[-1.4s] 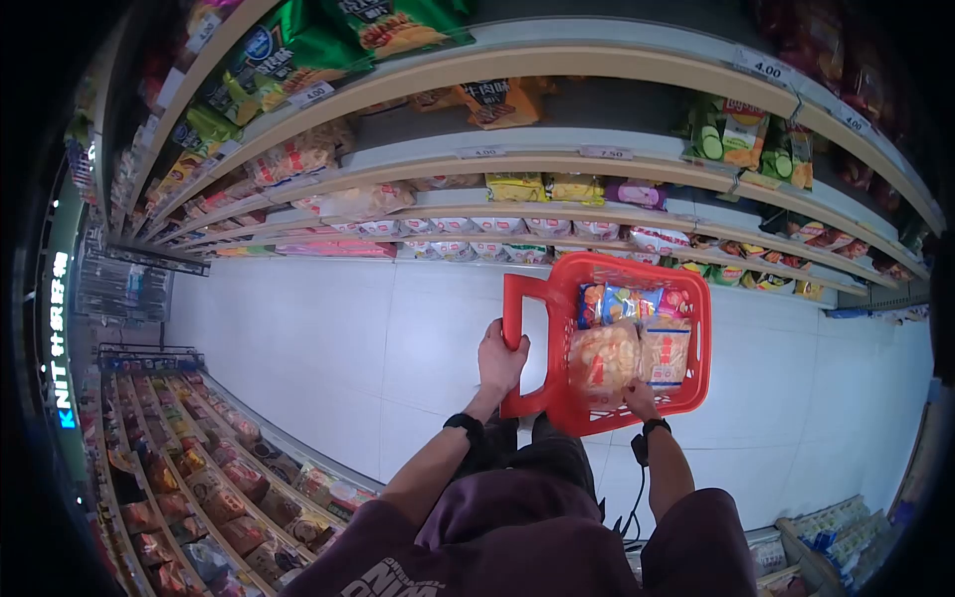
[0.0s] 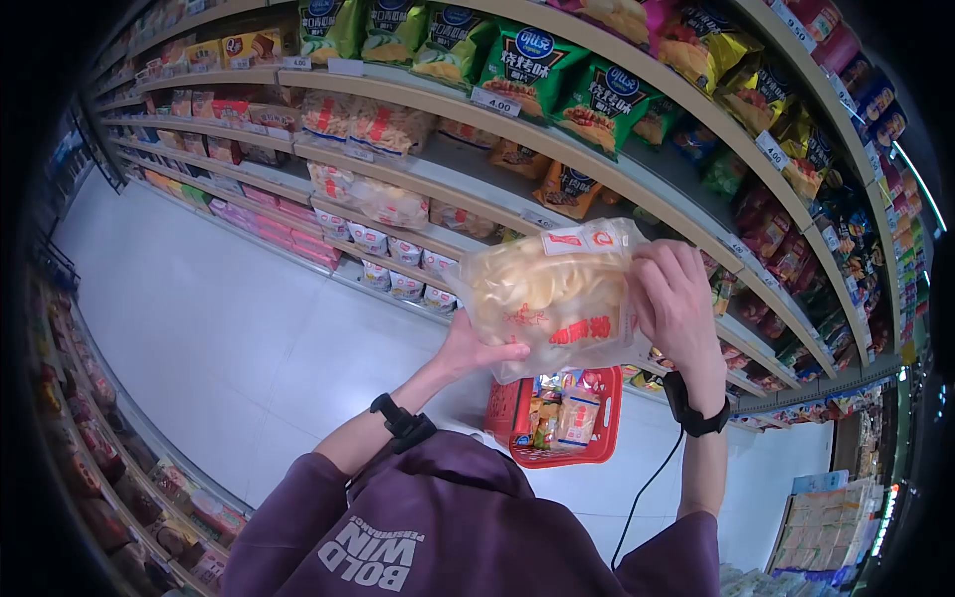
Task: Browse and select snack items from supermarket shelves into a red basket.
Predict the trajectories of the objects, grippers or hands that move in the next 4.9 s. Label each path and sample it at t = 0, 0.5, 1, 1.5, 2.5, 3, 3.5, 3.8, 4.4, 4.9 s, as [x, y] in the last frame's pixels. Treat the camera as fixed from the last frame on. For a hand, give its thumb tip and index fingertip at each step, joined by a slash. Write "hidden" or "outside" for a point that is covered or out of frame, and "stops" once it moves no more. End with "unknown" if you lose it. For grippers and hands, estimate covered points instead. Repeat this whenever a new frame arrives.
clear bag of pale round chips with red lettering: [549, 298] [438, 256] [462, 257] [433, 280] [394, 328] [399, 340] [404, 325] [386, 328] [382, 342] [369, 310]
left hand: [524, 350]/[518, 297] [416, 298]/[414, 279] [439, 356]/[436, 311] [400, 312]/[388, 265] [380, 320]/[350, 259] [363, 286]/[365, 288] [342, 274]/[347, 277] [336, 261]/[342, 264] [360, 296]/[359, 290] [313, 259]/[325, 262]
right hand: [635, 287]/[639, 270] [518, 304]/[523, 307] [512, 277]/[504, 265] [473, 301]/[488, 263] [432, 286]/[428, 280] [465, 317]/[484, 292] [485, 283]/[499, 285] [451, 310]/[451, 300] [456, 311]/[457, 300] [428, 333]/[443, 292]

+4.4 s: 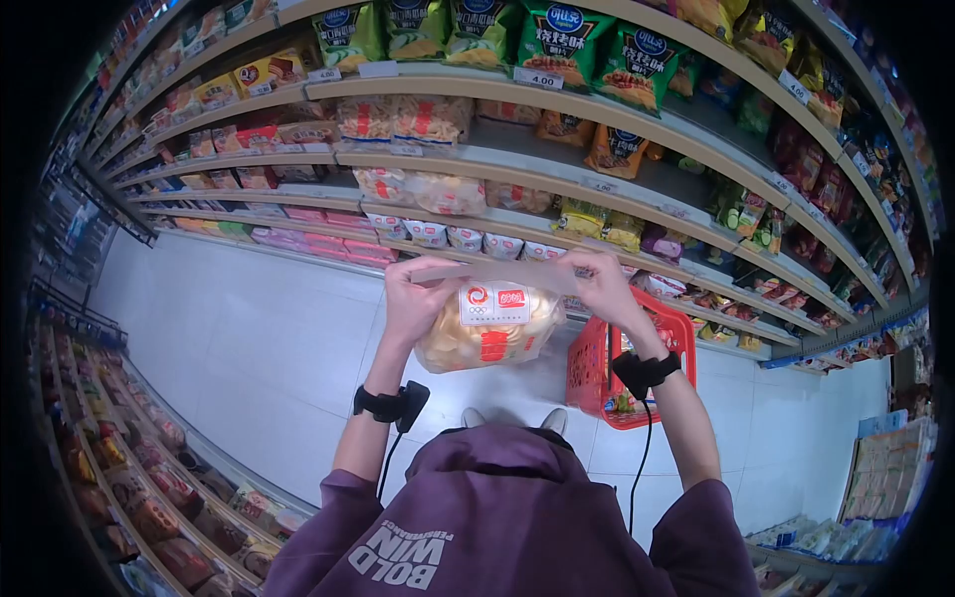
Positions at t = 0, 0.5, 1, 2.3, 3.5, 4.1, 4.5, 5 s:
clear bag of pale round chips with red lettering: [489, 316] [480, 284] [465, 266] [489, 304] [559, 269] [510, 273] [509, 282] [488, 294]
left hand: [462, 275]/[459, 269] [411, 245]/[423, 246] [368, 238]/[391, 235] [440, 251]/[442, 247] [524, 333]/[478, 236] [461, 312]/[462, 274] [452, 289]/[461, 277] [484, 318]/[455, 293]
right hand: [556, 275]/[553, 265] [542, 295]/[549, 255] [539, 279]/[558, 248] [559, 250]/[565, 250] [643, 217]/[622, 208] [583, 269]/[591, 236] [551, 298]/[564, 269] [533, 326]/[549, 289]

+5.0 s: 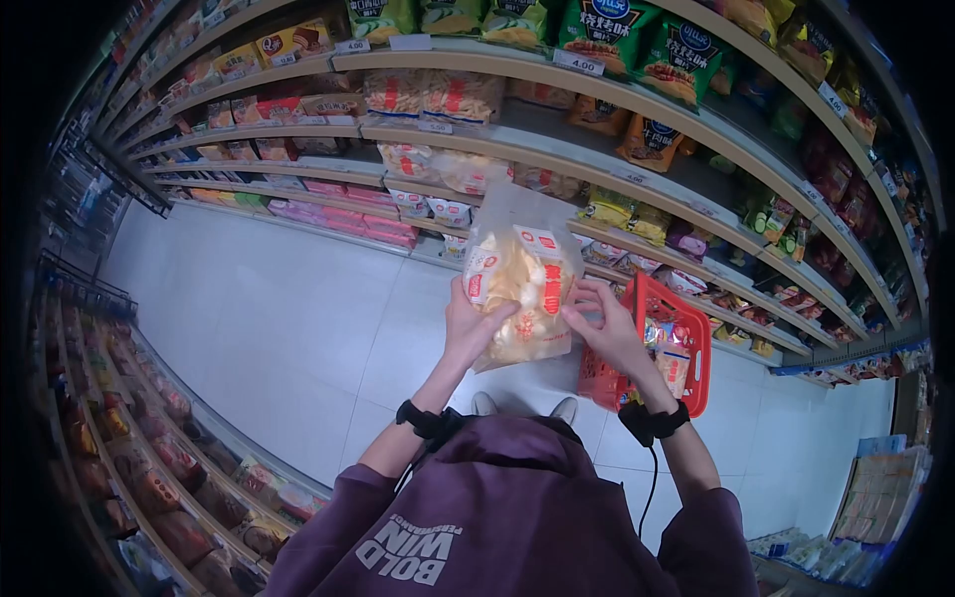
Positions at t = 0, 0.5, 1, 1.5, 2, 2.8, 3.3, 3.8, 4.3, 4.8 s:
clear bag of pale round chips with red lettering: [519, 281] [548, 280] [558, 280] [547, 264] [555, 260] [593, 242] [588, 279] [538, 296] [519, 315] [530, 301]
left hand: [514, 305]/[483, 277] [563, 332]/[571, 306] [501, 273]/[478, 228] [501, 309]/[488, 258] [483, 287]/[475, 246] [498, 314]/[516, 318] [513, 307]/[514, 314] [502, 298]/[494, 304] [478, 310]/[468, 319] [448, 297]/[432, 297]
right hand: [564, 317]/[581, 279] [583, 313]/[580, 292] [613, 314]/[588, 292] [584, 306]/[602, 246] [595, 299]/[594, 255] [665, 262]/[636, 236] [671, 258]/[626, 245] [640, 254]/[653, 218] [578, 283]/[579, 273] [608, 275]/[609, 270]

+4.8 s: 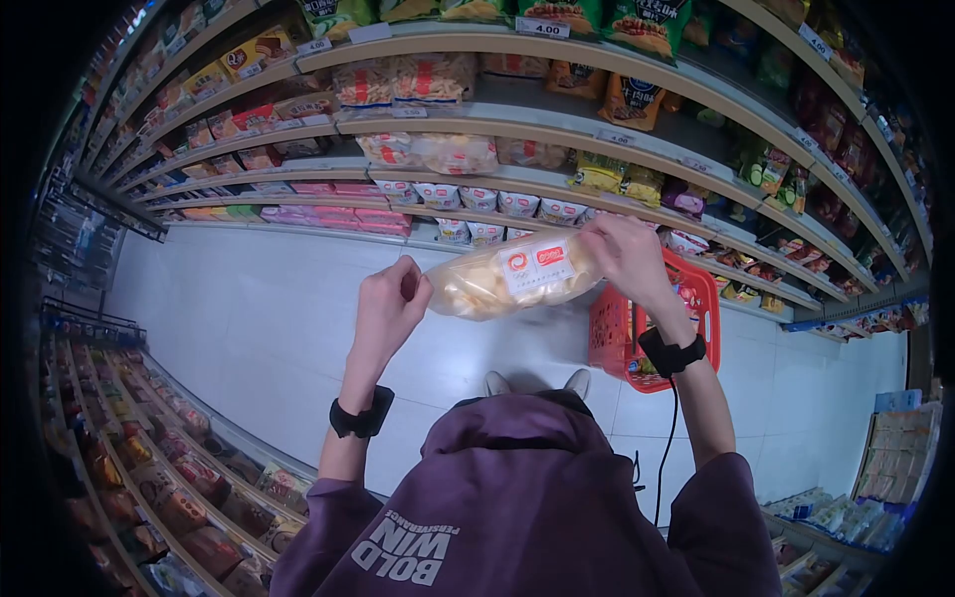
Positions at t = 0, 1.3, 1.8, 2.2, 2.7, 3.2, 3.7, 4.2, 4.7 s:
clear bag of pale round chips with red lettering: [513, 275] [535, 280] [529, 300] [521, 307] [531, 318] [506, 290] [544, 298] [554, 288] [535, 270]
left hand: [429, 280]/[414, 281] [497, 292]/[478, 270] [508, 275]/[511, 272] [495, 283]/[499, 275] [507, 283]/[509, 281] [506, 294]/[508, 278] [486, 302]/[463, 273] [499, 319]/[512, 278] [483, 274]/[479, 244]
right hand: [592, 239]/[593, 234] [578, 251]/[586, 252] [564, 294]/[570, 269] [574, 297]/[573, 282] [567, 286]/[574, 268] [550, 256]/[545, 271] [550, 286]/[550, 301] [617, 199]/[604, 208] [578, 293]/[587, 255]

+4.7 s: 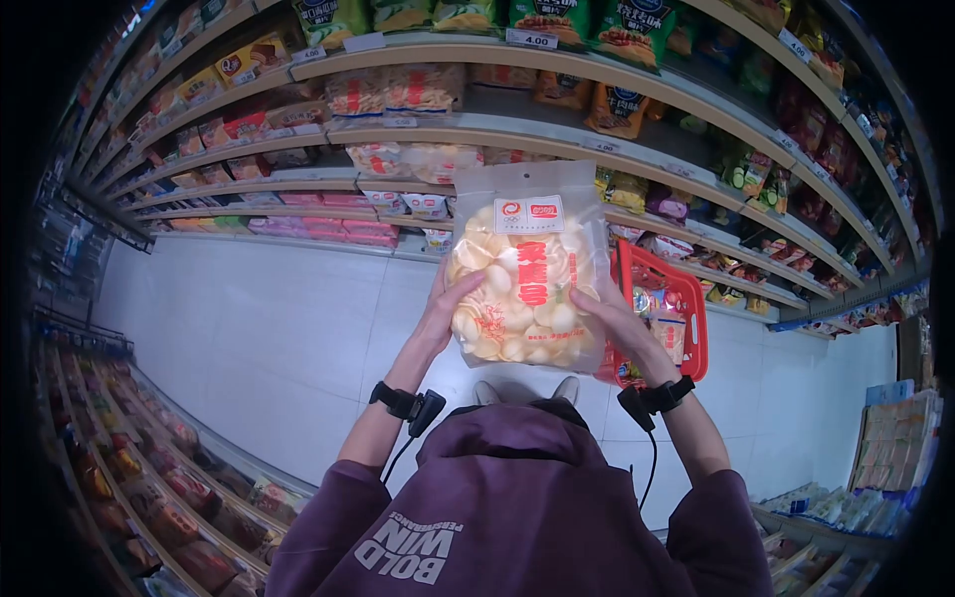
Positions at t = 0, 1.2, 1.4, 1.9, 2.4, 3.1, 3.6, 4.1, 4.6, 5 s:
clear bag of pale round chips with red lettering: [528, 272] [515, 263] [513, 268] [483, 223] [535, 251] [529, 258] [523, 254] [521, 284] [517, 284] [550, 286]
left hand: [478, 276]/[472, 248] [464, 264]/[457, 234] [464, 275]/[459, 242] [487, 261]/[434, 213] [520, 278]/[493, 213] [442, 256]/[434, 226] [486, 299]/[462, 241] [487, 296]/[475, 256] [510, 310]/[474, 263] [534, 321]/[508, 269]
right hand: [572, 291]/[578, 257] [556, 285]/[568, 242] [559, 269]/[562, 246] [514, 305]/[541, 234] [624, 240]/[558, 230] [614, 269]/[566, 254] [569, 289]/[585, 225] [578, 255]/[573, 236] [543, 289]/[552, 261] [573, 343]/[575, 297]

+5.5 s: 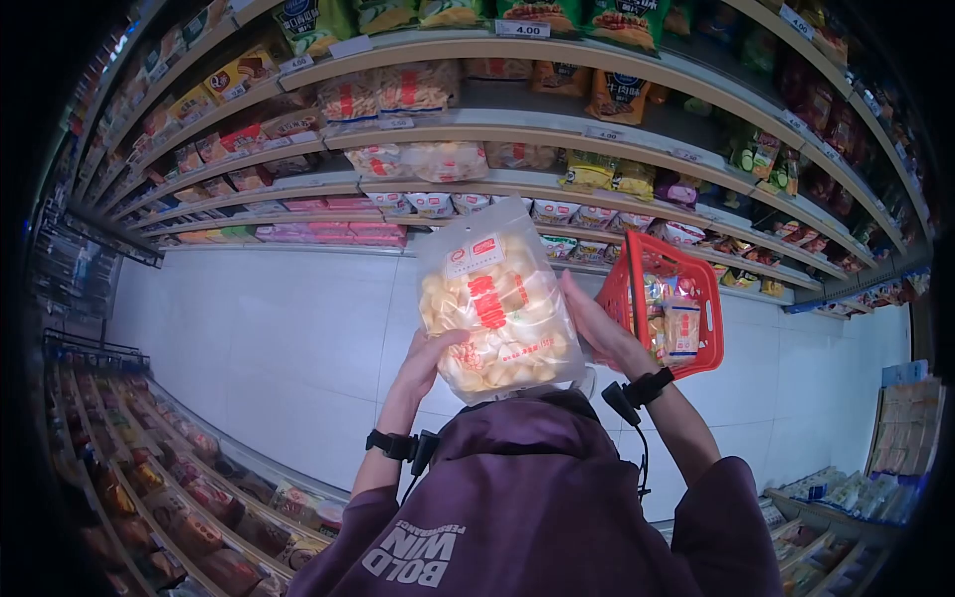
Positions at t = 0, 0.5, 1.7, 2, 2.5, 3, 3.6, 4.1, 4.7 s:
clear bag of pale round chips with red lettering: [497, 306] [530, 299] [533, 182] [526, 168] [530, 161] [531, 159] [528, 155] [526, 156] [521, 159]
left hand: [467, 336]/[461, 312] [486, 326]/[476, 288] [502, 188]/[493, 165] [521, 178]/[515, 167] [505, 170]/[490, 141] [497, 161]/[511, 138] [511, 176]/[515, 145] [512, 183]/[517, 157] [511, 184]/[513, 152]
right hand: [552, 289]/[537, 283] [556, 323]/[558, 287] [556, 210]/[553, 189] [555, 189]/[562, 166] [555, 175]/[559, 155] [561, 172]/[559, 153] [555, 170]/[564, 151] [545, 181]/[537, 152] [545, 172]/[531, 150]

